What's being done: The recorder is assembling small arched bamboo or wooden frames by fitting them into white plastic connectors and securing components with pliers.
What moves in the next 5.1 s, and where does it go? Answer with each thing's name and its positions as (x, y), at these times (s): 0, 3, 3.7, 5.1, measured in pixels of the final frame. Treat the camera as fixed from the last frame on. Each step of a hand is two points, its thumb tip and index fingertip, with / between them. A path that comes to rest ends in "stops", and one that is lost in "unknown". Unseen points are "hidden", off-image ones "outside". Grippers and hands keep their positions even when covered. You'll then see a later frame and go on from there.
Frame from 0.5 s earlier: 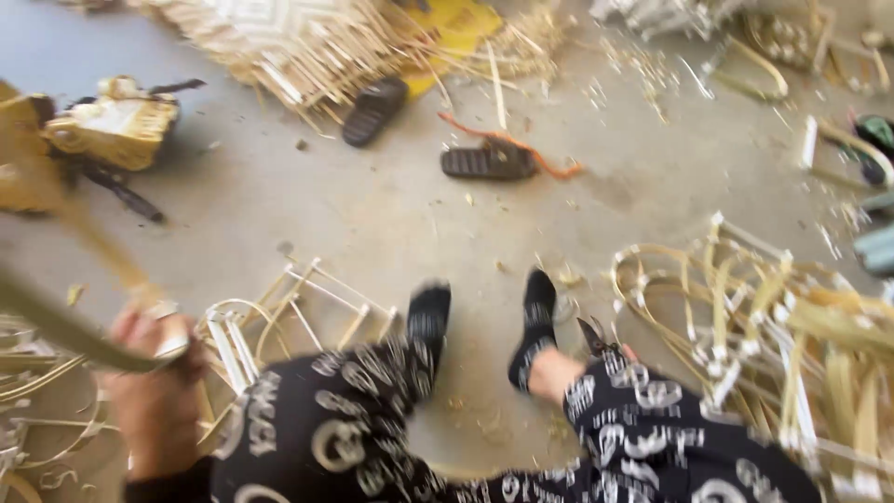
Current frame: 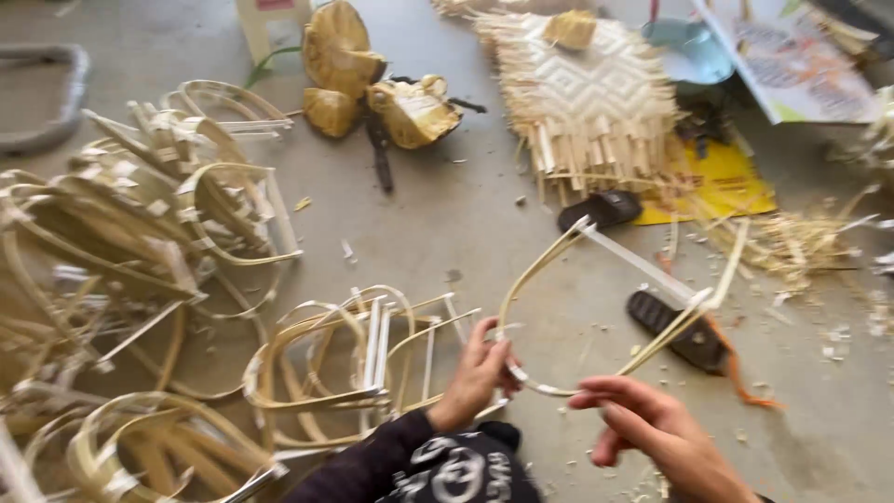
arched bamboo frame with white crossbar: (615, 314) (507, 289) (637, 334) (541, 356)
green-handled scissors: hidden outside (578, 333) (680, 483)
left hand: (497, 342)/(496, 323) outside (527, 296)/(570, 295) (538, 453)/(548, 420)
right hand: (604, 410)/(586, 387) (554, 272)/(539, 269) (716, 407)/(701, 406) (647, 481)/(664, 462)

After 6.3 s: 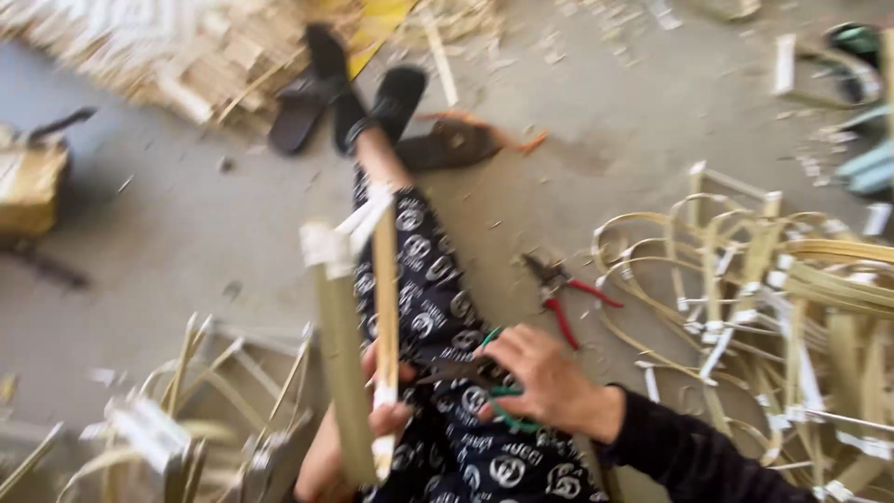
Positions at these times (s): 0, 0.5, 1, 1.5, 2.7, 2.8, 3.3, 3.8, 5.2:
arched bamboo frame with white crossbar: (356, 342) (377, 363) (316, 384) (451, 402) (360, 384) (352, 350) (408, 395) (397, 403) (471, 424)
green-handled scissors: (482, 377) (459, 404) (526, 367) (533, 391) stops
left hand: (405, 411)/(387, 345) (411, 436)/(413, 391) (404, 447)/(403, 378) (454, 470)/(442, 404) (267, 358)/(243, 329) (296, 375)/(267, 332) (365, 471)/(362, 390) (345, 447)/(320, 364) (414, 432)/(432, 419)
right hand: (483, 420)/(485, 353) (464, 438)/(468, 391) (530, 387)/(536, 362) (452, 341)/(439, 330) (487, 362)/(450, 350) (466, 369)/(449, 328) (432, 367)/(422, 368) (438, 374)/(422, 368) (542, 363)/(524, 356)

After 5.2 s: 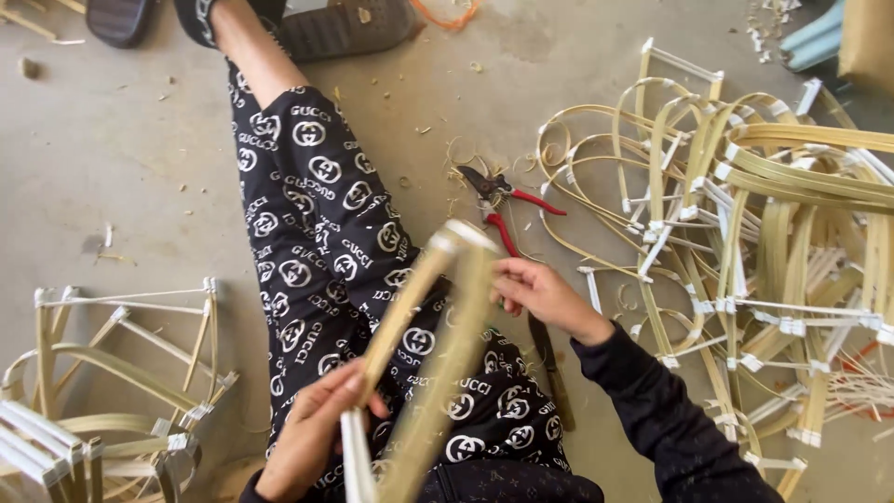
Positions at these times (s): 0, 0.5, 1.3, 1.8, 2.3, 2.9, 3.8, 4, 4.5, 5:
arched bamboo frame with white crossbar: (419, 363) outside (197, 484) outside (390, 406) (315, 404) (328, 423) (333, 427) (333, 429) (333, 416)
dark grey sanding cloth: hidden hidden outside outside (326, 438) (324, 367) (335, 490) (343, 408) (315, 433) (287, 458)
left hand: (354, 382)/(375, 362) outside/(104, 480) outside outside (318, 487)/(300, 421) (292, 474)/(324, 438) (306, 455)/(343, 440) (294, 464)/(338, 427) (298, 456)/(345, 443) (298, 462)/(347, 446)
right hand: (495, 291)/(474, 283) (429, 307)/(412, 294) (234, 479)/(242, 493) outside (347, 442)/(326, 419) (309, 385)/(303, 342) (336, 501)/(305, 484) (325, 416)/(312, 394) outside/(312, 499) (336, 479)/(301, 455)

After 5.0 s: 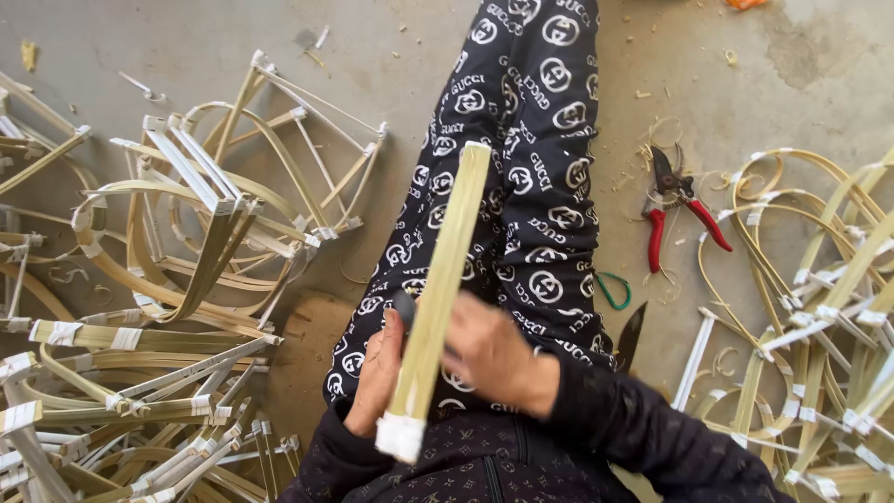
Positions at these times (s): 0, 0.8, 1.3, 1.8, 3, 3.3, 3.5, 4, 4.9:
arched bamboo frame with white crossbar: (437, 300) (423, 313) (425, 205) (520, 244) (456, 281) (490, 307) (511, 318) (346, 277) (404, 299)
dark grey sanding cloth: (407, 307) (499, 254) (455, 321) hidden (549, 201) (470, 306) (469, 296) (539, 239) (503, 247)
left hand: (392, 318)/(434, 332) (410, 385)/(437, 361) (406, 317)/(431, 310) (455, 369)/(480, 351) (452, 378)/(471, 356) (443, 351)/(454, 318) (458, 348)/(468, 317) (404, 353)/(419, 331) (410, 337)/(416, 325)
right hand: (433, 351)/(422, 312) (482, 254)/(492, 238) (457, 309)/(455, 323) (461, 282)/(460, 285) (531, 213)/(531, 202) (467, 314)/(455, 296) (449, 311)/(448, 301) (536, 231)/(523, 211) (559, 277)/(553, 245)

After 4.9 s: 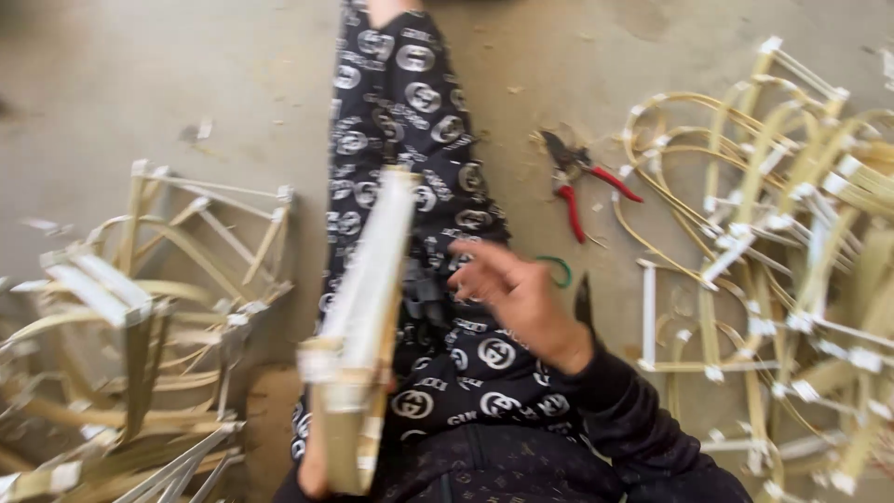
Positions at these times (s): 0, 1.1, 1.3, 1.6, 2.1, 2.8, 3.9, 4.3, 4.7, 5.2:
arched bamboo frame with white crossbar: (356, 342) (434, 376) (424, 380) (433, 386) (443, 380) (382, 388) (409, 393) (408, 392) (388, 392) (383, 398)
dark-bladed knife: (583, 303) (435, 349) (421, 338) (435, 354) (426, 413) (439, 415) (417, 380) (413, 382) (476, 432) (501, 429)
left hand: (372, 376)/(376, 362) (382, 386)/(401, 373) (388, 386)/(406, 379) (390, 383)/(407, 381) (381, 372)/(398, 371) (366, 407)/(381, 390) (358, 403)/(376, 399) (358, 398)/(375, 394) (354, 395)/(371, 389) (346, 412)/(360, 403)
right hand: (467, 277)/(456, 249) (432, 357)/(418, 350) (437, 378)/(428, 366) (438, 364)/(439, 359) (418, 409)/(403, 353) (411, 381)/(394, 345) (413, 393)/(401, 366) (410, 391)/(402, 365) (406, 386)/(394, 400) (418, 368)/(396, 358)

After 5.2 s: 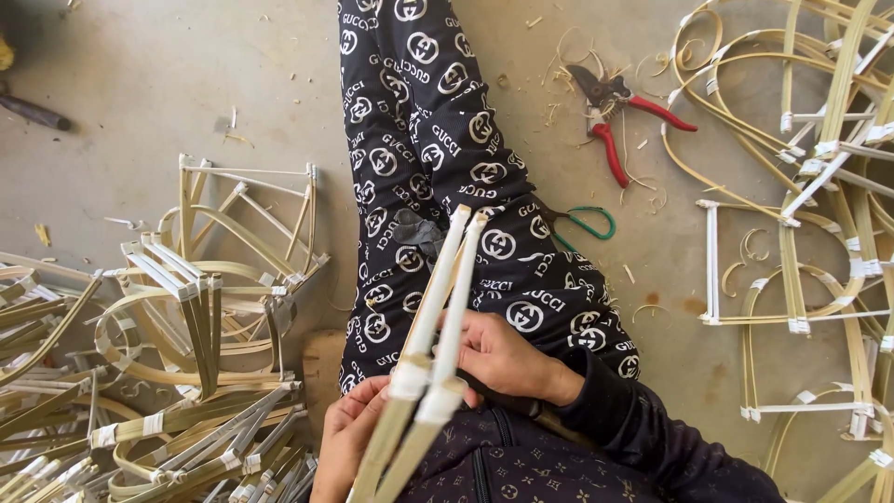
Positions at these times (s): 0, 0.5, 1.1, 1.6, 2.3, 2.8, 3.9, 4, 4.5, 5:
arched bamboo frame with white crossbar: (419, 377) (422, 378) (408, 395) (464, 392) (444, 400) (402, 401) (438, 402) (427, 393) (352, 350) (411, 233)
dark-bladed knife: (514, 404) (521, 394) (529, 382) (432, 396) (427, 379) (505, 413) (515, 401) (480, 364) hidden hidden
left hand: (384, 393)/(399, 383) (402, 370)/(421, 364) (377, 422)/(394, 408) (392, 400)/(408, 391) (374, 434)/(384, 420) (368, 436)/(380, 423) (415, 394)/(435, 372) (412, 384)/(433, 359) (407, 355)/(427, 351) (309, 260)/(285, 211)
right hand: (438, 346)/(418, 338) (439, 368)/(431, 368) (471, 321)/(466, 308) (421, 391)/(407, 364) (424, 379)/(419, 348) (437, 370)/(423, 344) (452, 353)/(437, 338) (461, 384)/(469, 314) (459, 333)/(427, 290) (547, 223)/(548, 187)

